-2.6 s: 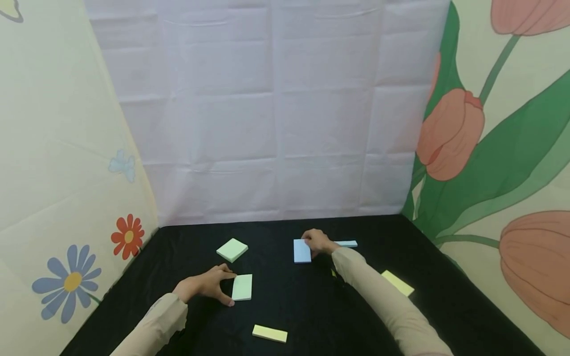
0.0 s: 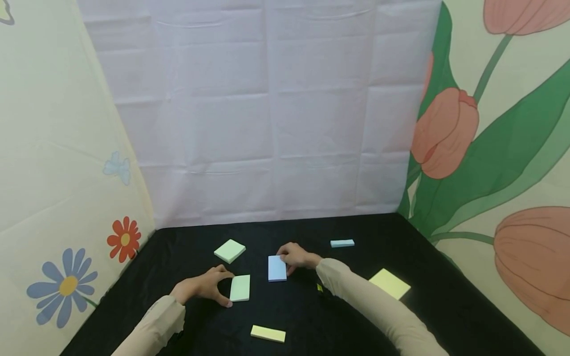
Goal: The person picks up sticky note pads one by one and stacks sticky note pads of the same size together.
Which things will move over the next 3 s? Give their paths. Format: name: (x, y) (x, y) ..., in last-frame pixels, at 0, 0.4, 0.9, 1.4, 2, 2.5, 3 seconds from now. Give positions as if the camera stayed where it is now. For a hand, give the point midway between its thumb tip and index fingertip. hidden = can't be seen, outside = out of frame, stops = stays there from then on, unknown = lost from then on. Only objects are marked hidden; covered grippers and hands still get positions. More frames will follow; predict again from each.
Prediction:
wide blue sticky note pad: (277, 268) (271, 270) (262, 273) (255, 277) (249, 280) (247, 282) (245, 284)
right hand: (290, 260) (284, 262) (276, 264) (268, 268) (263, 272) (262, 273) (260, 276)

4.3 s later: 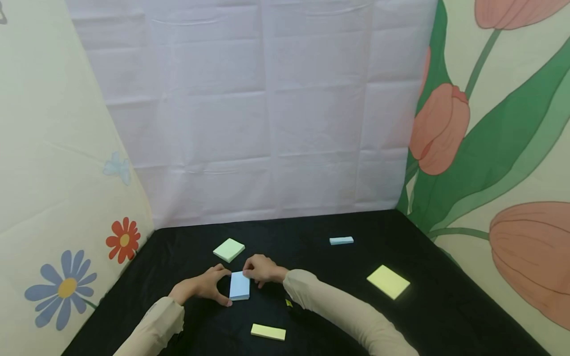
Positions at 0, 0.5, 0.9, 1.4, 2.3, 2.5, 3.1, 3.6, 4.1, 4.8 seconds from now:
left hand: (243, 290) (243, 290) (243, 290) (243, 290) (241, 291) (240, 288) (237, 287) (239, 284) (247, 278) (248, 274)
right hand: (255, 276) (255, 275) (255, 276) (254, 276) (255, 272) (256, 269) (260, 263) (266, 262) (273, 259) (278, 259)

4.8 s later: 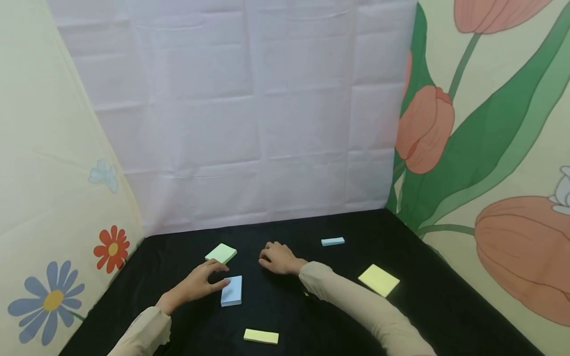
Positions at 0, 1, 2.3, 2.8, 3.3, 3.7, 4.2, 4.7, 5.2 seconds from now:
left hand: (240, 277) (247, 279) (252, 291) (254, 299) (260, 301) (264, 306) (266, 309) (272, 314) (278, 320)
right hand: (271, 262) (285, 256) (297, 249) (300, 249) (305, 248) (310, 247) (313, 246) (317, 245) (324, 242)

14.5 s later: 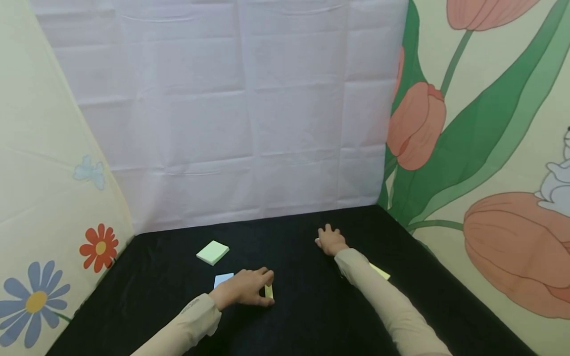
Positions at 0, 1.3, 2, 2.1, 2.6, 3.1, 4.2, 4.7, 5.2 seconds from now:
left hand: (284, 296) (282, 283) (278, 282) stops

